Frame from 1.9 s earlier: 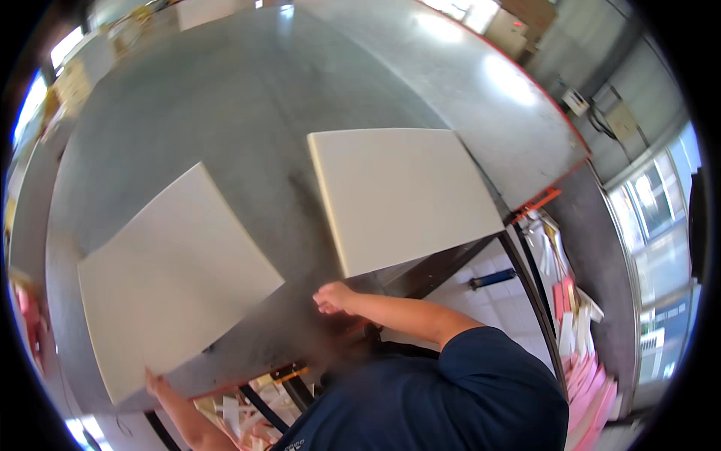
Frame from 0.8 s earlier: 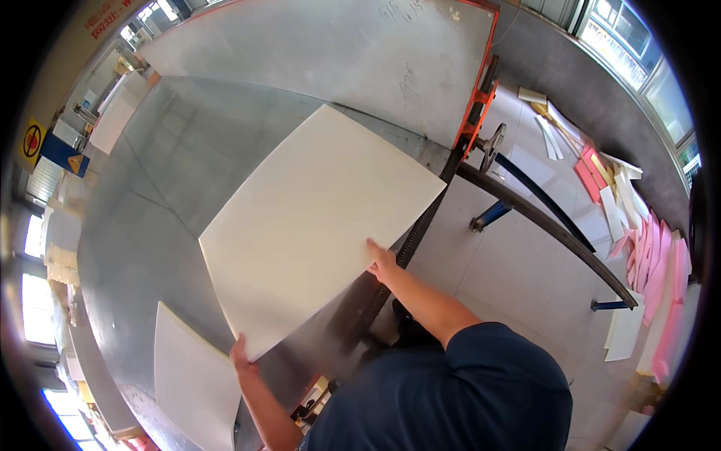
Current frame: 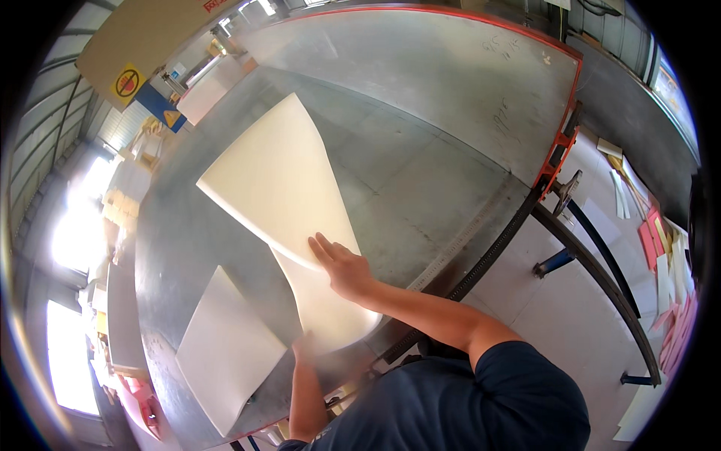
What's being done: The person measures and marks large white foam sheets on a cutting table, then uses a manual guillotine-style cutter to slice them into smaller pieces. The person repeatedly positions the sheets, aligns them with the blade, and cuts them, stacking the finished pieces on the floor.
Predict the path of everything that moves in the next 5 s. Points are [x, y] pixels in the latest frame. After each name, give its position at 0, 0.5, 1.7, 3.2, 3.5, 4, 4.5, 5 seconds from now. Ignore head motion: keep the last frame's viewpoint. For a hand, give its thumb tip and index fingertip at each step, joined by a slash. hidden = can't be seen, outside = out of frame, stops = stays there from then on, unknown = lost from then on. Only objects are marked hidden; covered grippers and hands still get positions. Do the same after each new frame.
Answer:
white foam sheet: [299, 225] [324, 247] [372, 231] [352, 242] stops
grey guide fence with orange frame: [439, 79] [439, 79] [468, 80] [485, 94] [491, 91] [489, 120] [489, 120] [493, 137]
metal handwheel: [567, 192] [567, 192] [571, 189] [560, 212] [558, 213] [540, 242] [540, 242] [535, 251]
left hand: [310, 332]/[309, 335] [322, 332]/[321, 331] [330, 318]/[322, 322] [637, 133]/[643, 112] [561, 195]/[561, 184] [484, 303]/[482, 296] [484, 316]/[482, 325] [513, 313]/[510, 320]
right hand: [335, 268]/[315, 240] [355, 248]/[338, 223] [577, 179]/[582, 179] [558, 194]/[564, 201] [546, 223]/[546, 220] [546, 218]/[555, 226] [542, 215]/[545, 222] [535, 227]/[543, 235]

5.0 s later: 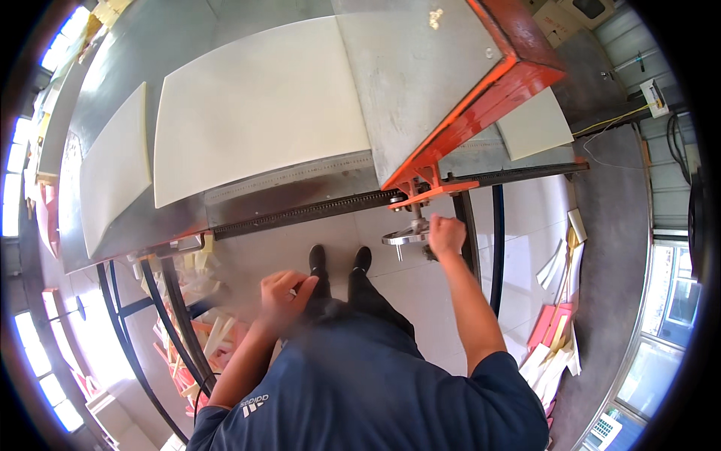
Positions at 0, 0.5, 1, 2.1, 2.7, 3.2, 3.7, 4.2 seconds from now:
white foam sheet: [261, 104] [261, 104] [261, 104] [261, 104] [275, 116] [275, 117] [273, 120] [267, 123]
grey guide fence with orange frame: [422, 73] [409, 74] [405, 73] [472, 79] stops
left hand: [313, 280]/[306, 285] [344, 273]/[336, 276] [340, 265]/[332, 269] [277, 249]/[271, 250] [174, 198]/[166, 200] [168, 186]/[166, 178] [168, 189]/[168, 181] [167, 189]/[162, 184]
right hand: [433, 214]/[437, 228] [425, 224]/[428, 235] [421, 225]/[427, 234] [432, 178]/[433, 173] [345, 193]/[346, 204] [314, 166]/[312, 173] [312, 169]/[310, 173] [270, 160]/[283, 144]

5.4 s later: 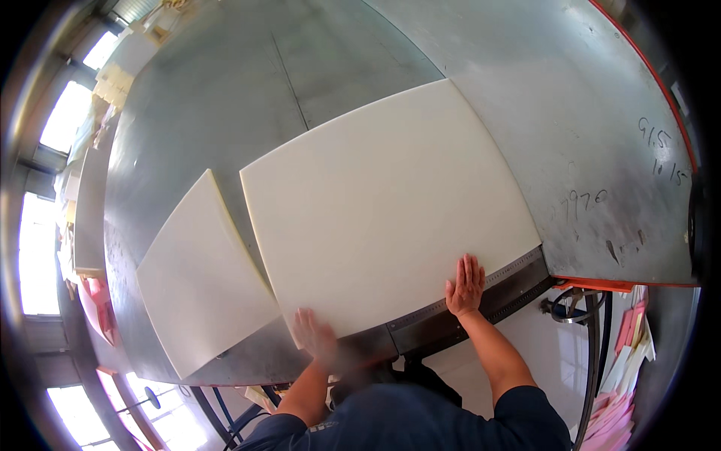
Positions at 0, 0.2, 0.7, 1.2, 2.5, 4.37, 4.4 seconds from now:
white foam sheet: [385, 209] [387, 213] [395, 218] [401, 223] [412, 221] [418, 223] [418, 223]
grey sliding cutting table: [270, 90] [267, 103] [262, 137] [265, 139] [258, 162] [194, 159] [195, 159]
left hand: [325, 324]/[310, 310] [325, 323]/[309, 309] [321, 317]/[306, 304] [314, 313]/[301, 301] [364, 358]/[358, 355] [383, 381]/[369, 365] [382, 381]/[369, 366]
right hand: [450, 281]/[462, 259] [450, 280]/[462, 257] [449, 275]/[461, 254] [446, 275]/[460, 257] [440, 274]/[454, 255] [473, 325]/[476, 315] [470, 317]/[472, 307]

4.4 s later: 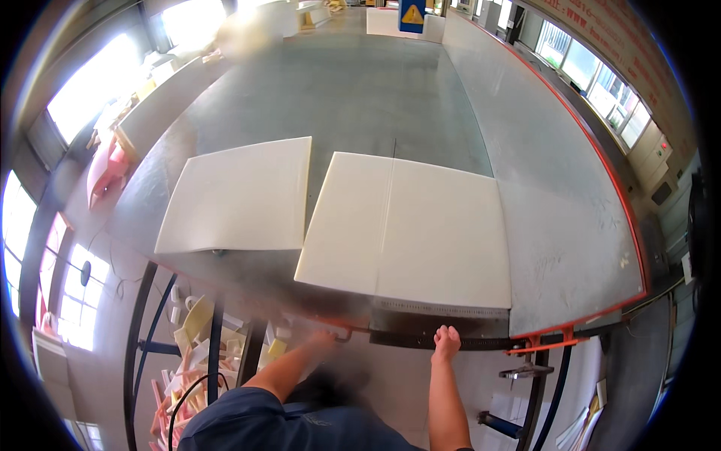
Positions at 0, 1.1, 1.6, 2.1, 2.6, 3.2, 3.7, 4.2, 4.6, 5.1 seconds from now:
white foam sheet: [439, 233] [321, 49] [196, 118] [180, 198] stops
white foam sheet: [239, 198] [222, 203] [174, 176] [121, 144] [226, 147] [290, 239] [290, 232] [323, 228] [329, 269] [339, 271]
narrow white foam strip: [346, 222] [346, 222] [346, 222] [346, 222] [359, 268] [484, 287] [484, 281] stops
grey sliding cutting table: [340, 109] [391, 129] stops
left hand: [339, 353]/[335, 336] [181, 205]/[184, 206] unknown
right hand: [442, 327]/[446, 324] [381, 3]/outside [242, 143]/[246, 141] [255, 268]/[277, 251] [388, 322]/[403, 321] [453, 333]/[460, 334] [359, 245]/[358, 246] [389, 318]/[394, 313] [397, 349]/[397, 354] [408, 348]/[398, 353]

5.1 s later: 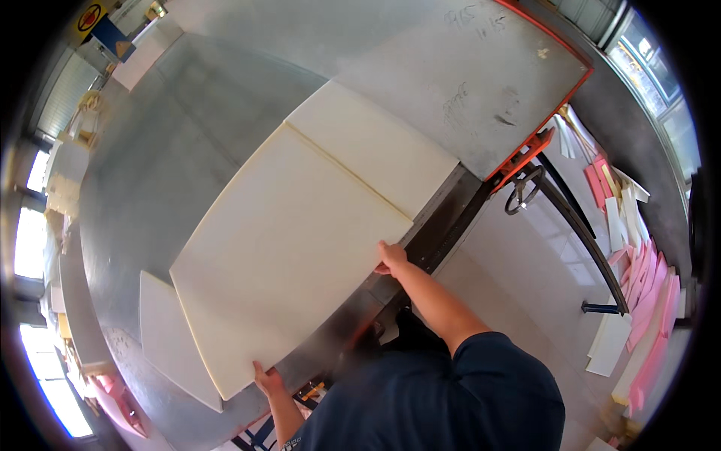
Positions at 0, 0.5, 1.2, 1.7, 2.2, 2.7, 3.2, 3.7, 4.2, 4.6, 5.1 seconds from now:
white foam sheet: [282, 254] [280, 250] [279, 248] [267, 252] [280, 251] [281, 249] [278, 256] [280, 246] [296, 235] [293, 240] [276, 253]
left hand: [253, 360]/[252, 354] [250, 354]/[248, 349] [257, 354]/[255, 349] [282, 362]/[288, 364] [226, 373]/[235, 376] [200, 371]/[207, 372] [194, 401]/[193, 396] [228, 332]/[222, 334] [247, 317]/[232, 318] [282, 320]/[264, 313] [287, 359]/[286, 362]
right hand: [380, 243]/[379, 253] [382, 239]/[378, 251] [387, 242]/[388, 257] [396, 227]/[397, 244] [370, 248]/[370, 225] [375, 251]/[374, 228] [359, 259]/[357, 236] [356, 268]/[357, 245] [373, 266]/[374, 245] [377, 244]/[379, 223] [395, 235]/[401, 238]

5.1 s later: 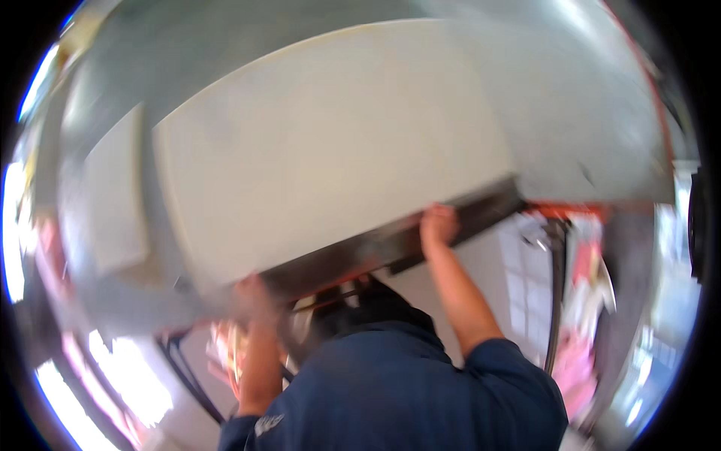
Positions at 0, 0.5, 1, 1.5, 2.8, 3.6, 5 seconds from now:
white foam sheet: [299, 152] [317, 151] [318, 147] [316, 151] [303, 133] [299, 124] [303, 99]
left hand: [250, 270]/[246, 271] [240, 250]/[244, 253] [243, 253]/[247, 253] [248, 253]/[249, 253] [316, 167]/[301, 146] [326, 165]/[311, 144] [294, 200]/[281, 180]
right hand: [430, 204]/[432, 209] [455, 189]/[452, 197] [447, 198]/[441, 206] [436, 201]/[431, 205] [381, 92]/[394, 69] [369, 74]/[386, 55] [431, 166]/[442, 146]

